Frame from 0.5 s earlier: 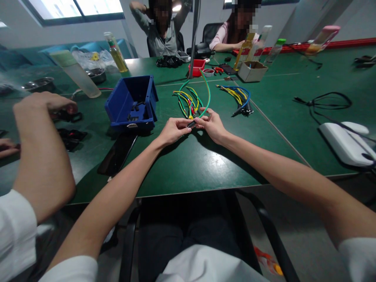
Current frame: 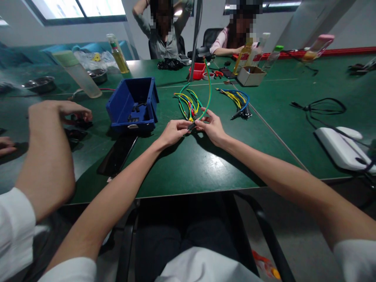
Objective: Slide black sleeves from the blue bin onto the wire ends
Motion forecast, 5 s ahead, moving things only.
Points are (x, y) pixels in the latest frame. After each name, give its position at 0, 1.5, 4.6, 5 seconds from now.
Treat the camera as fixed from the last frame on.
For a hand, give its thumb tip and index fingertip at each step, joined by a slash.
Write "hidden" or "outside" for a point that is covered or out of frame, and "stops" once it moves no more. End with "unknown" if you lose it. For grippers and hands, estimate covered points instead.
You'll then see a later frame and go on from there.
green wire with black sleeve: (210, 92) (225, 89) hidden (246, 98)
left hand: (190, 132)/(195, 125) (181, 127)/(181, 113) (177, 123)/(179, 121) (177, 120)/(179, 120)
right hand: (194, 121)/(200, 109) (208, 116)/(222, 97) unknown

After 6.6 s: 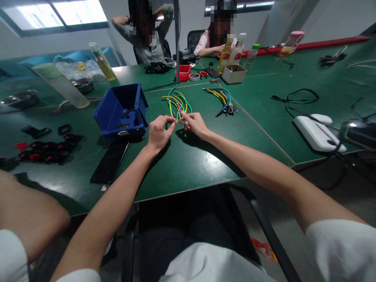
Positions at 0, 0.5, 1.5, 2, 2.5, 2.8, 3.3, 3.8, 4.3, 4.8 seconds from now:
bunch of yellow and green wires: (178, 117) (187, 112) (200, 107) stops
left hand: (174, 122)/(176, 123) (181, 130)/(184, 129) (132, 114)/(135, 109) (129, 115)/(132, 108) (135, 121)/(134, 114) (135, 126)/(136, 123) (137, 126)/(135, 124) (141, 119)/(136, 122) (137, 119)/(135, 119) (134, 111)/(132, 115)
right hand: (181, 110)/(180, 124) (181, 110)/(183, 118) (194, 101)/(195, 111) stops

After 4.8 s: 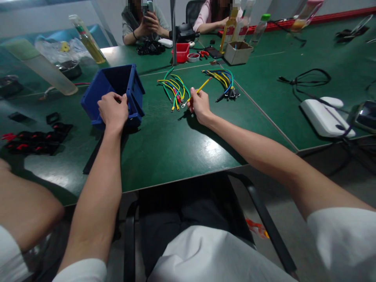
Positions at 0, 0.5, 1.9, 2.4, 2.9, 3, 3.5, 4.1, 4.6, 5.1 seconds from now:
black sleeve: (118, 99) (119, 100) hidden (112, 94) (116, 97) (115, 95) (103, 87) (115, 87) (150, 96) (156, 101)
right hand: (192, 83)/(190, 93) (191, 82)/(191, 93) (190, 83)/(190, 94) (189, 83)/(190, 93) (189, 83)/(190, 93) (190, 83)/(190, 94) (188, 83)/(190, 93) (189, 83)/(190, 94) (184, 89)/(192, 96) (185, 88)/(192, 93)

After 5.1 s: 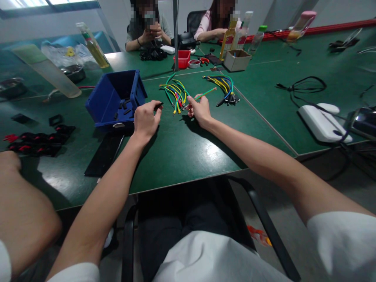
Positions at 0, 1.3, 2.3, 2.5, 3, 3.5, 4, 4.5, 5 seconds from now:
bunch of yellow and green wires: (199, 96) (200, 96) (196, 98) (194, 99) (192, 100) stops
black sleeve: (159, 106) (166, 113) (166, 112) (169, 113) stops
left hand: (161, 108)/(162, 105) (171, 112)/(169, 117) (170, 111)/(171, 113) (171, 112)/(173, 113) (175, 114)/(175, 114) (174, 113)/(174, 114) (176, 113)/(175, 114) (167, 117)/(177, 111) (168, 117)/(177, 109)
right hand: (187, 93)/(194, 98) (188, 90)/(188, 100) (178, 98)/(182, 104) (177, 100)/(181, 105) (176, 102)/(180, 106) (175, 105)/(179, 108) (174, 108)/(177, 110) (174, 105)/(180, 108) (175, 105)/(181, 107)

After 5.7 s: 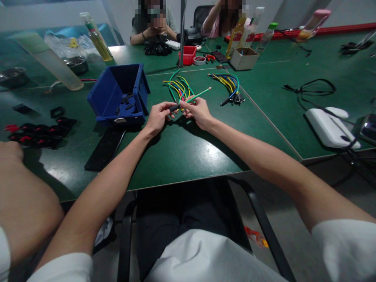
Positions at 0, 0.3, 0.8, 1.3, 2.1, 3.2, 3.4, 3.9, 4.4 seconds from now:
right hand: (178, 101)/(185, 103) (179, 101)/(185, 103) (178, 102)/(184, 104) (177, 105)/(183, 105) (181, 95)/(184, 102) (180, 96)/(183, 102) (180, 97)/(183, 102) (179, 99)/(183, 104) (183, 92)/(186, 101)

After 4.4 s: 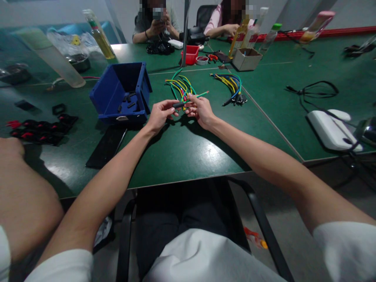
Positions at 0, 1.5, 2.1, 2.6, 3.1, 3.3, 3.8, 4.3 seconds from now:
left hand: (176, 110)/(180, 103) (178, 113)/(180, 104) (178, 113)/(180, 105) (180, 114)/(180, 105) (180, 112)/(182, 106) (182, 111)/(183, 106) (182, 107)/(183, 107) (178, 106)/(178, 111)

